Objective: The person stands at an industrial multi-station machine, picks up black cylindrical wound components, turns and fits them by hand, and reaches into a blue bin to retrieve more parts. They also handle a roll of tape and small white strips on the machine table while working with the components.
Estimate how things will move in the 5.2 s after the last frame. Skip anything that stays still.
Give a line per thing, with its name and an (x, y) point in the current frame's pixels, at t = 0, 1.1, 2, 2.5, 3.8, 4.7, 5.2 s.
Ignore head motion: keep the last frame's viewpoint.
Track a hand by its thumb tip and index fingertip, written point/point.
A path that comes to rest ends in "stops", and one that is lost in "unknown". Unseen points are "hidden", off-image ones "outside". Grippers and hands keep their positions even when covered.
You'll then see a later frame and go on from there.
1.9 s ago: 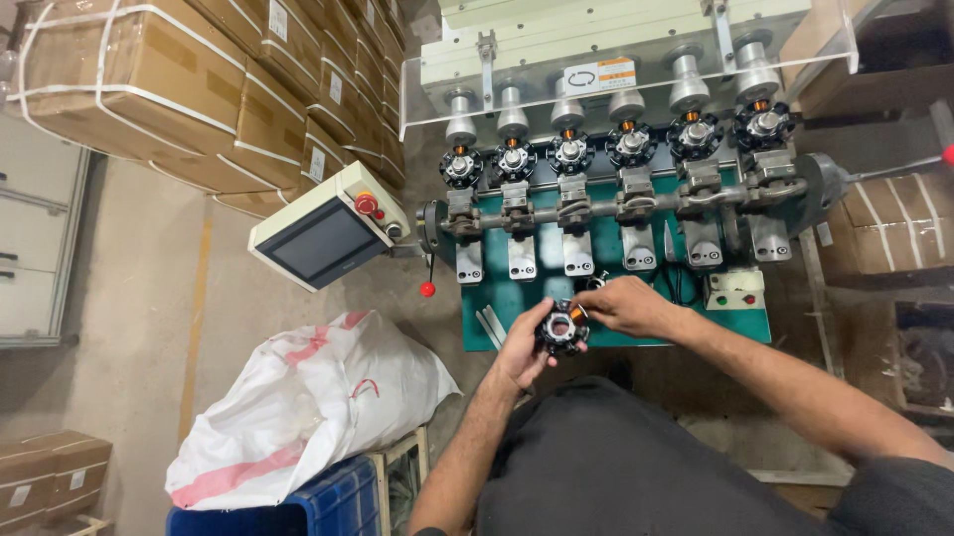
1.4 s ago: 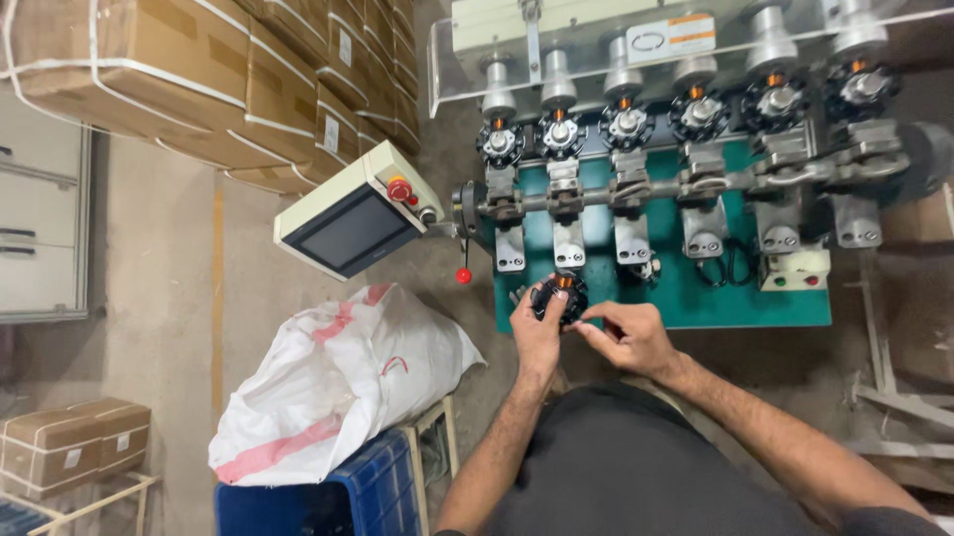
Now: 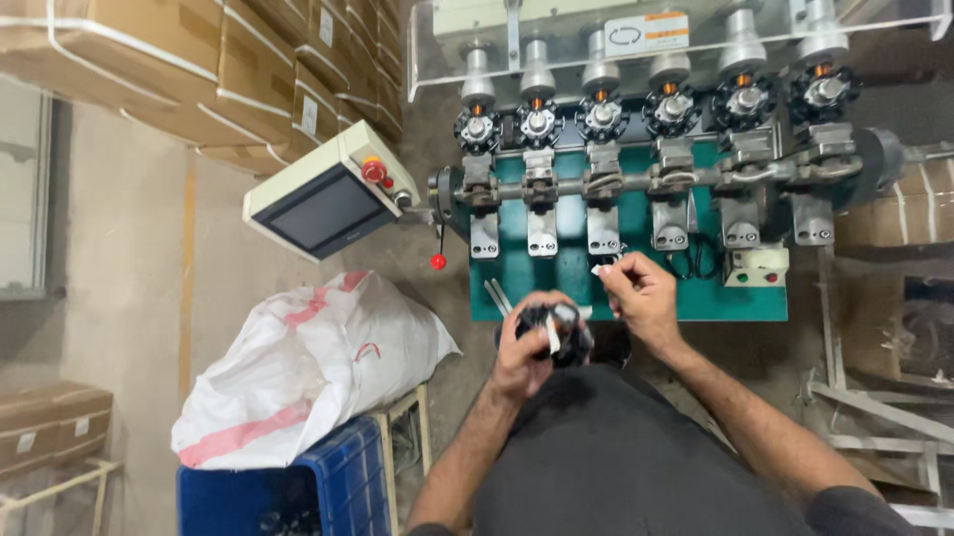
black stator with copper winding: (555, 333) (577, 311) (566, 321) (575, 324) (620, 251) outside outside
black wound stator: (614, 256) (614, 256) (614, 256) (614, 256) (635, 261) outside outside
short white tape strip: (553, 333) (592, 307) (581, 320) (584, 328) hidden hidden hidden
left hand: (545, 332)/(559, 309) (581, 309)/(575, 284) (544, 317)/(561, 286) (547, 318)/(577, 298) (625, 240)/(612, 228) (665, 320)/(661, 317) (697, 357)/(691, 347)
right hand: (603, 268)/(606, 278) (608, 327)/(619, 338) (594, 313)/(594, 305) (595, 304)/(603, 299) (623, 235)/(628, 242) outside outside

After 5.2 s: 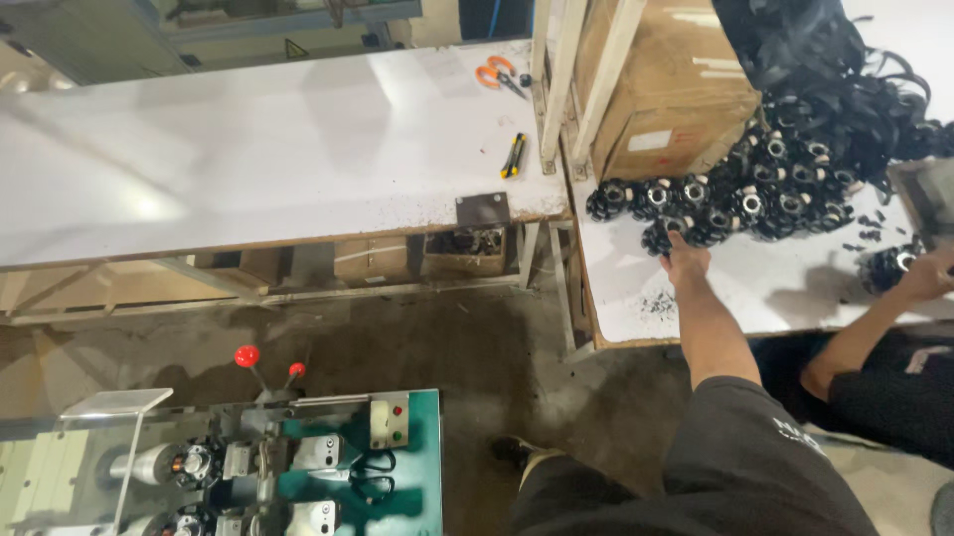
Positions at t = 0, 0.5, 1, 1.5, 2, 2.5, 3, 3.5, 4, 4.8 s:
right hand: (668, 219)/(673, 233) (591, 237)/(586, 263) outside outside outside outside outside outside outside outside

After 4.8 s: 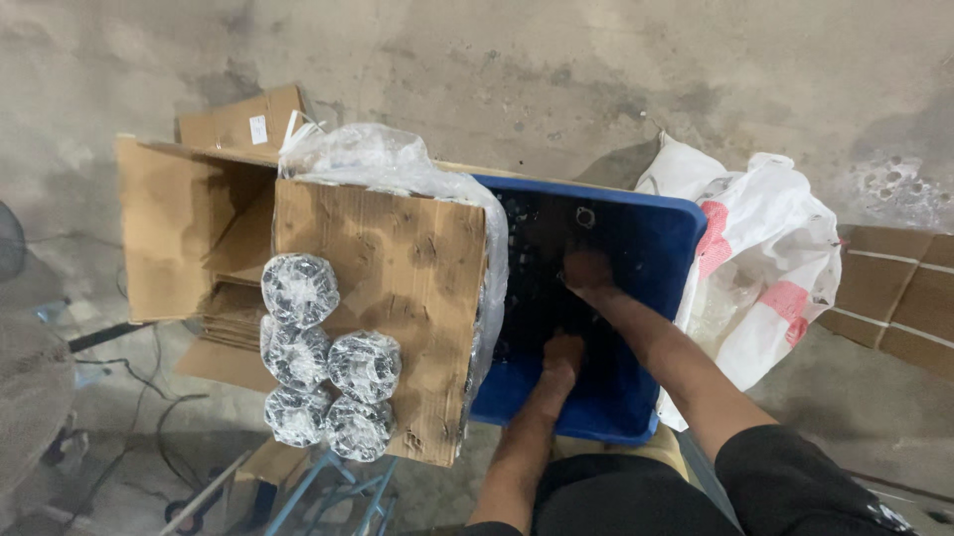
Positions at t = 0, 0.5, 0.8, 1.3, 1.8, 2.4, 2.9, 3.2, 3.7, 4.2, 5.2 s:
black stator core: hidden (647, 357) (692, 520) outside outside outside outside outside stops
black stator core: hidden (564, 352) (562, 320) outside outside outside outside outside outside outside outside
left hand: (596, 334)/(590, 330) (585, 357)/(577, 336) (572, 326)/(573, 310) outside outside outside outside outside outside outside outside
right hand: (559, 264)/(565, 245) (641, 357)/(649, 329) (697, 504)/(688, 494) outside outside outside outside outside outside outside outside

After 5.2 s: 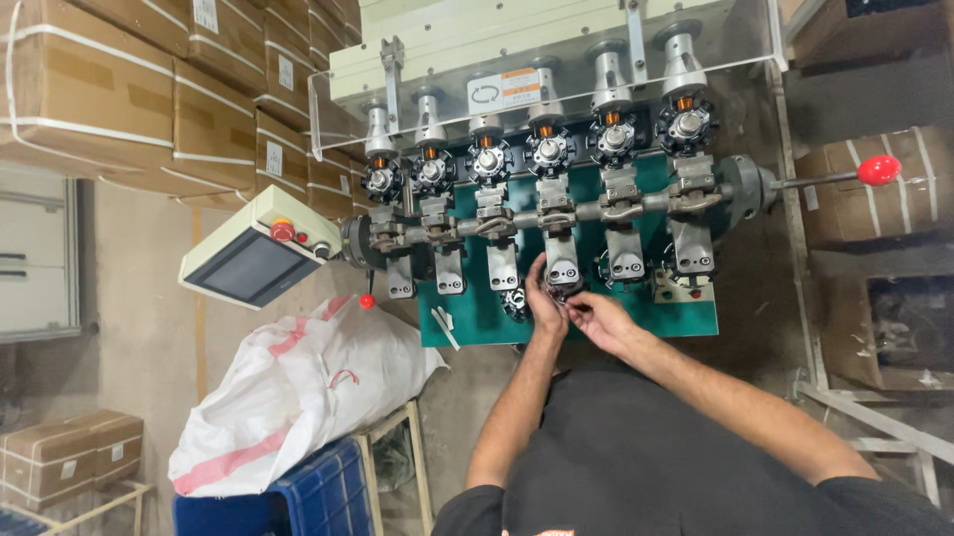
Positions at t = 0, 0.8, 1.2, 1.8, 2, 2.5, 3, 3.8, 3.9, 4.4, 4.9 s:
black stator core: (514, 302) (515, 301) (512, 306) (503, 287) stops
black stator core: (558, 300) (558, 300) (558, 300) (558, 300) (558, 300) (552, 302) (525, 321) (452, 294) stops
black stator core: hidden hidden hidden hidden hidden (513, 307) (513, 307) (513, 307) (513, 307) (530, 302) (470, 321)
left hand: (531, 261)/(553, 247) (530, 313)/(522, 273) (494, 296)/(487, 276) (491, 263)/(527, 264) (487, 265)/(524, 263) (583, 316)/(579, 277) (505, 289)/(516, 291) (445, 269)/(481, 269) (455, 271)/(490, 273) (557, 305)/(546, 298) (435, 304)/(453, 292)
right hand: (561, 283)/(558, 285) (551, 316)/(549, 316) (516, 309)/(515, 313) (513, 332)/(506, 324) (569, 349)/(562, 349) (589, 320)/(586, 319) (522, 322)/(519, 327) (452, 315)/(445, 309) (473, 336)/(468, 329) (567, 331)/(563, 328) (459, 321)/(457, 324)

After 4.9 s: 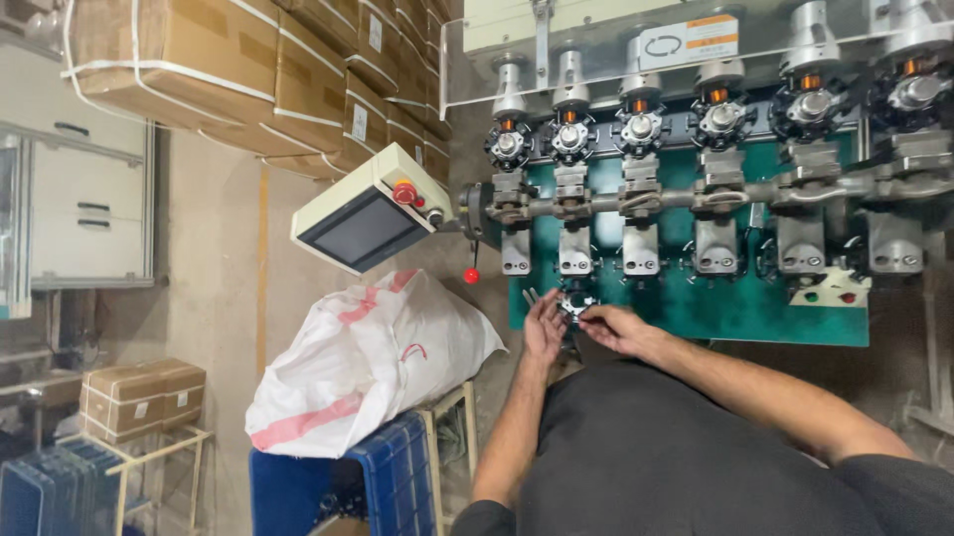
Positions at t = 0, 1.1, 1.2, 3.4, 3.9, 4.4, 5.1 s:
black stator core: (577, 305) (515, 268) stops
left hand: (541, 284)/(561, 273) (537, 358)/(565, 321) (531, 358)/(564, 321) unknown
right hand: (573, 304)/(570, 308) (702, 367)/(691, 362) (710, 369)/(699, 365) unknown

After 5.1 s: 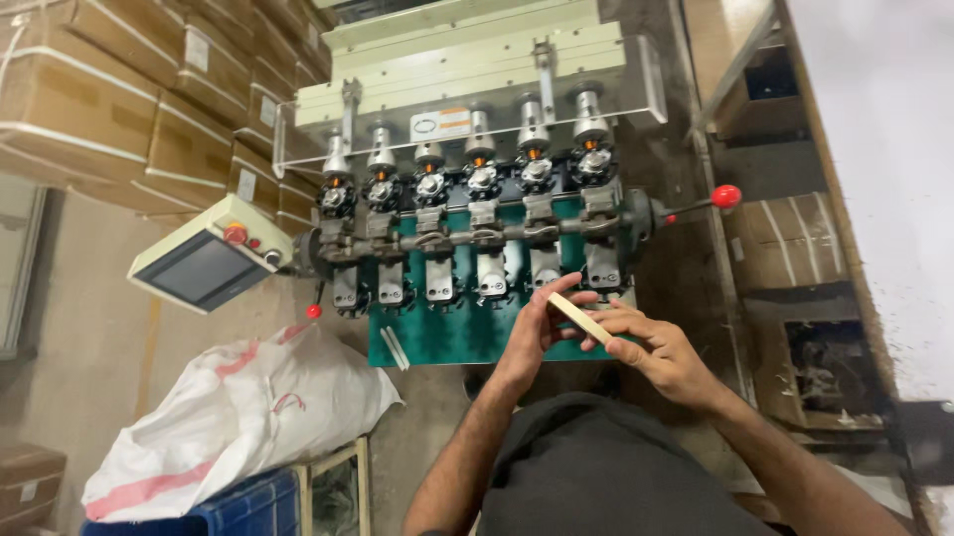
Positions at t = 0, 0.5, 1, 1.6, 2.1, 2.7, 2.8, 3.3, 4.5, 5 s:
roll of masking tape: (580, 319) (418, 322) (326, 307) (364, 302) (379, 308) (396, 303) (394, 306) (391, 325) (432, 382) (423, 396)
left hand: (537, 295)/(571, 277) (435, 351)/(394, 281) (331, 355)/(299, 264) (337, 332)/(310, 319) (345, 335)/(324, 323) (372, 333)/(360, 324) (373, 335)/(358, 327) (364, 347)/(361, 343) (438, 356)/(437, 344) (433, 332)/(423, 327)
right hand: (613, 346)/(590, 331) (446, 369)/(429, 338) (345, 345)/(341, 332) (378, 343)/(370, 329) (397, 349)/(386, 336) (411, 351)/(395, 329) (407, 353)/(392, 331) (399, 378)/(373, 346) (435, 369)/(432, 364) (424, 360)/(425, 364)

